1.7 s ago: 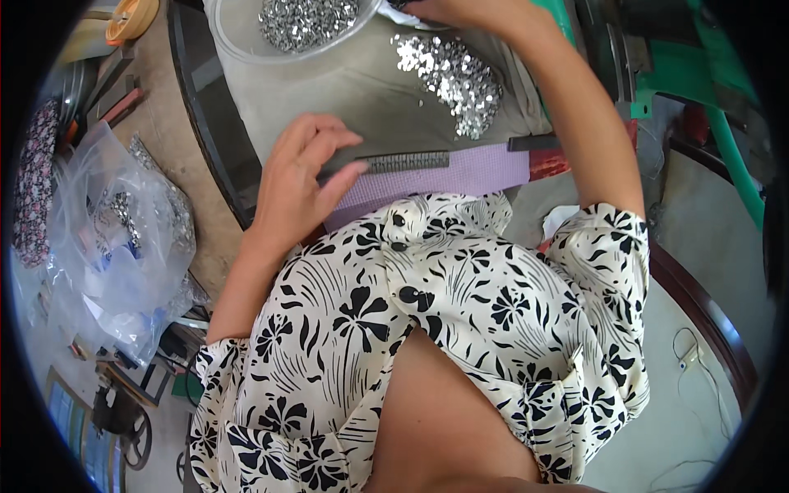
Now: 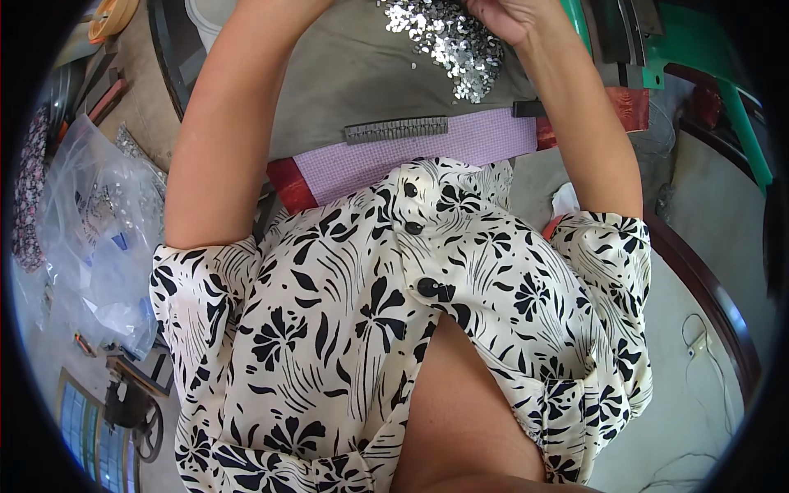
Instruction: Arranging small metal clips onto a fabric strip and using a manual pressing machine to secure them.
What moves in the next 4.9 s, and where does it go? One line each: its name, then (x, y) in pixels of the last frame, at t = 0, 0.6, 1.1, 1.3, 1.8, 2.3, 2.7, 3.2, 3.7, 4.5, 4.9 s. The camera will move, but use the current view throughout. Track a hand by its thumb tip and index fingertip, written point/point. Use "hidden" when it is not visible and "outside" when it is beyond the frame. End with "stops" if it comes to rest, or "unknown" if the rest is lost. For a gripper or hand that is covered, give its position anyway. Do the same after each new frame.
slotted metal jig strip: (396, 129) (396, 129) (396, 129) (396, 129) (398, 125) (388, 123) (374, 125) (369, 127) (376, 123) (382, 123) (387, 120)
left hand: outside outside outside (372, 5)/outside (352, 146)/(347, 118) (345, 143)/(333, 120) (346, 141)/(331, 122) stops
right hand: outside outside outside outside/(426, 8) (393, 85)/(398, 74) (377, 95)/(379, 83) (355, 117)/(364, 105) (357, 119)/(370, 102) (374, 106)/(384, 95) (382, 112)/(388, 101) (394, 112)/(403, 101)

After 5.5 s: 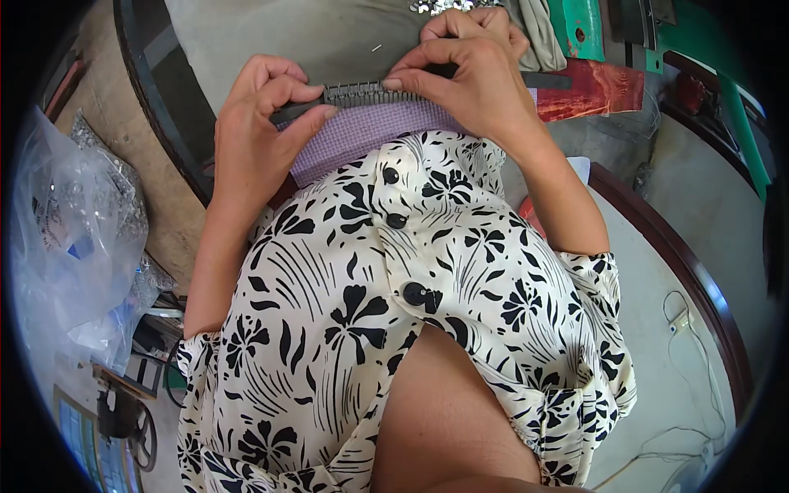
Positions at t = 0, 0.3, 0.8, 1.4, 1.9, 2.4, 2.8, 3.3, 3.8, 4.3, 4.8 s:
right hand: (392, 90)/(400, 71) (398, 91)/(406, 69) (412, 92)/(417, 75) (424, 90)/(431, 77) (430, 90)/(437, 77) outside (392, 8)/(401, 1) (358, 89)/(366, 71) (439, 81)/(440, 70) (430, 84)/(431, 71) (411, 76)/(414, 60)

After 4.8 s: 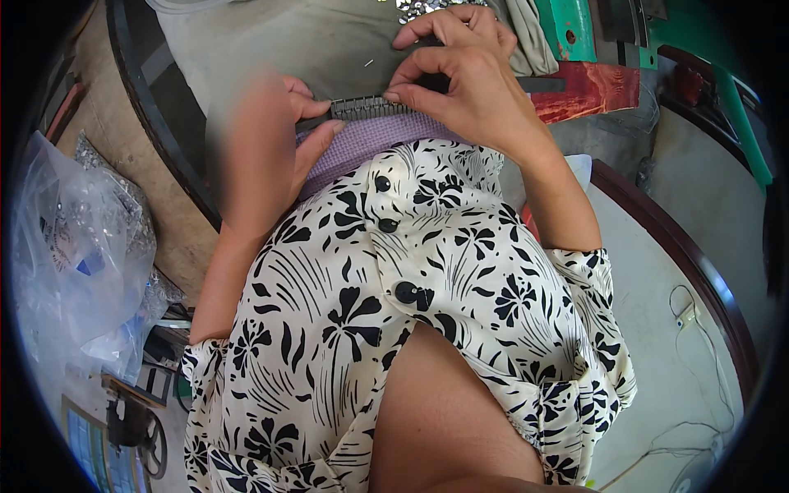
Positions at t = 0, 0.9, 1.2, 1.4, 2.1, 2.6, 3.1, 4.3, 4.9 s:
flat dark metal bar: (542, 84) (532, 86) (533, 88) (532, 94) (540, 95) (496, 77) (470, 67) (454, 73) (431, 85)
right hand: (407, 88)/(409, 71) (519, 102)/(530, 92) (537, 112)/(550, 83) (534, 110)/(545, 88) (537, 114)/(553, 95) (502, 98)/(514, 75) (480, 83)/(492, 58) (471, 89)/(481, 62) (456, 98)/(463, 70)

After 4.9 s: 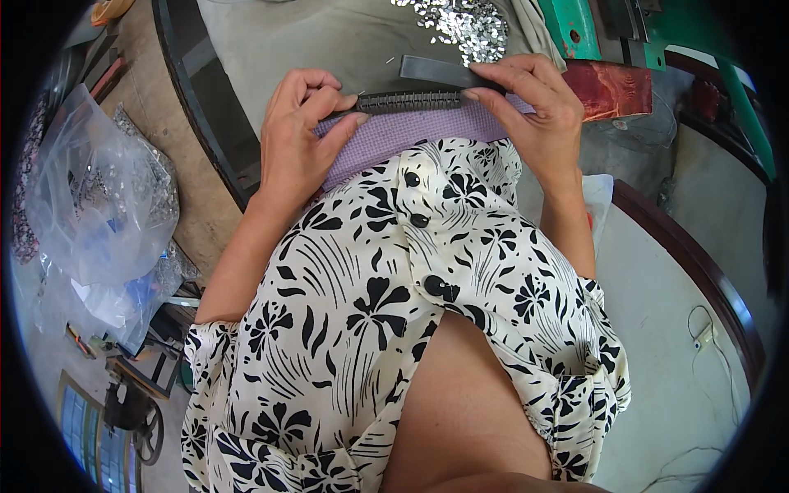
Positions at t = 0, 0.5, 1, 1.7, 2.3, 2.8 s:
slotted metal jig strip: (409, 101) (399, 109) (404, 93) (617, 29) (623, 53) (622, 25)
flat dark metal bar: (449, 74) (400, 99) (406, 101) (630, 29) (634, 56) (630, 26)
left hand: (355, 121)/(345, 102) (347, 102)/(333, 101) (353, 111)/(339, 107) outside (604, 17)/(635, 19) (596, 28)/(634, 32)
right hand: (473, 92)/(478, 65) (431, 111)/(428, 87) (448, 106)/(452, 74) (632, 67)/(645, 66) (618, 83)/(633, 85) (645, 28)/(643, 14)

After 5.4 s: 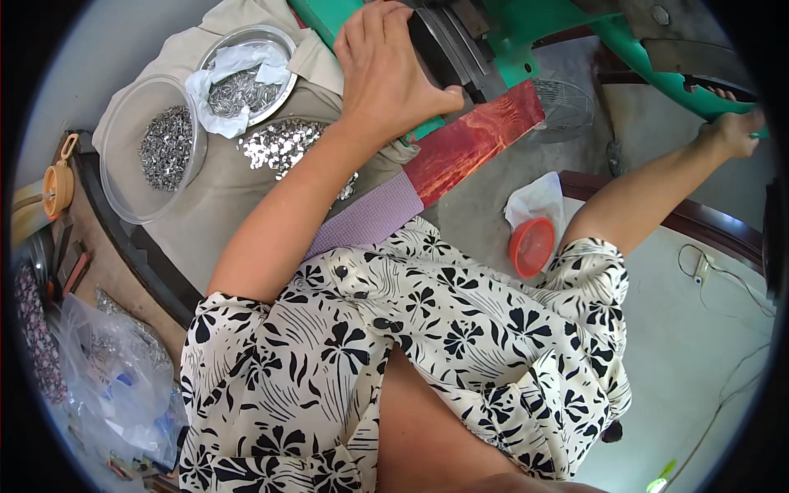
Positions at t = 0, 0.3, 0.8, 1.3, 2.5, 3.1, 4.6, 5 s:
slotted metal jig strip: (466, 59) (466, 59) (466, 59) (469, 59) (185, 164) (338, 223) stops
flat dark metal bar: (475, 53) (475, 53) (474, 54) (479, 56) (362, 137) (417, 154) (391, 174) (391, 174)
green press handwheel: (684, 91) (688, 93) (562, 69) stops
left hand: (437, 83)/(405, 10) (444, 85)/(408, 11) (465, 89)/(421, 1) (456, 80)/(434, 29) (164, 166)/(187, 135) (318, 245)/(304, 225) (280, 171)/(275, 164) (288, 162)/(279, 151)

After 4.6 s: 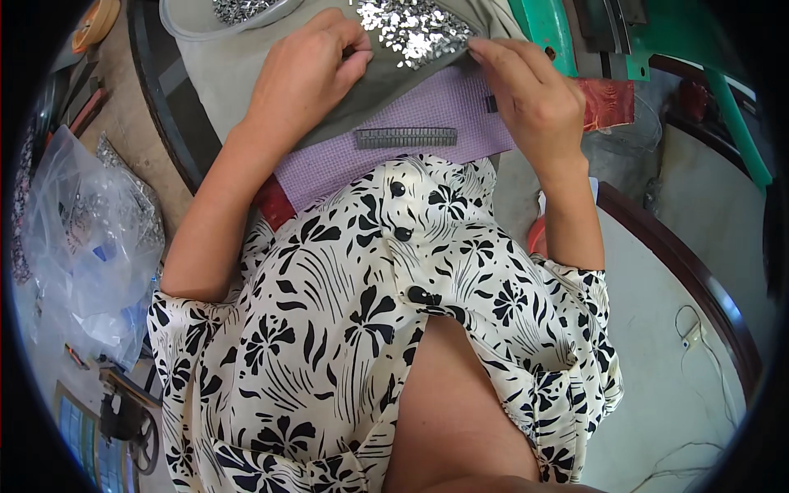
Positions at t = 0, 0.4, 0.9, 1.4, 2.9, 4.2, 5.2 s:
left hand: (359, 54)/(355, 45) (372, 47)/(366, 33) (335, 69)/(337, 53) (332, 64)/(337, 53) (363, 151)/(361, 131) (357, 76)/(358, 60) (366, 73)/(362, 61)
right hand: (484, 67)/(475, 49) (489, 92)/(478, 68) (438, 70)/(442, 59) (422, 75)/(425, 66) (400, 131)/(401, 122) (427, 77)/(429, 66) (430, 89)/(431, 70)

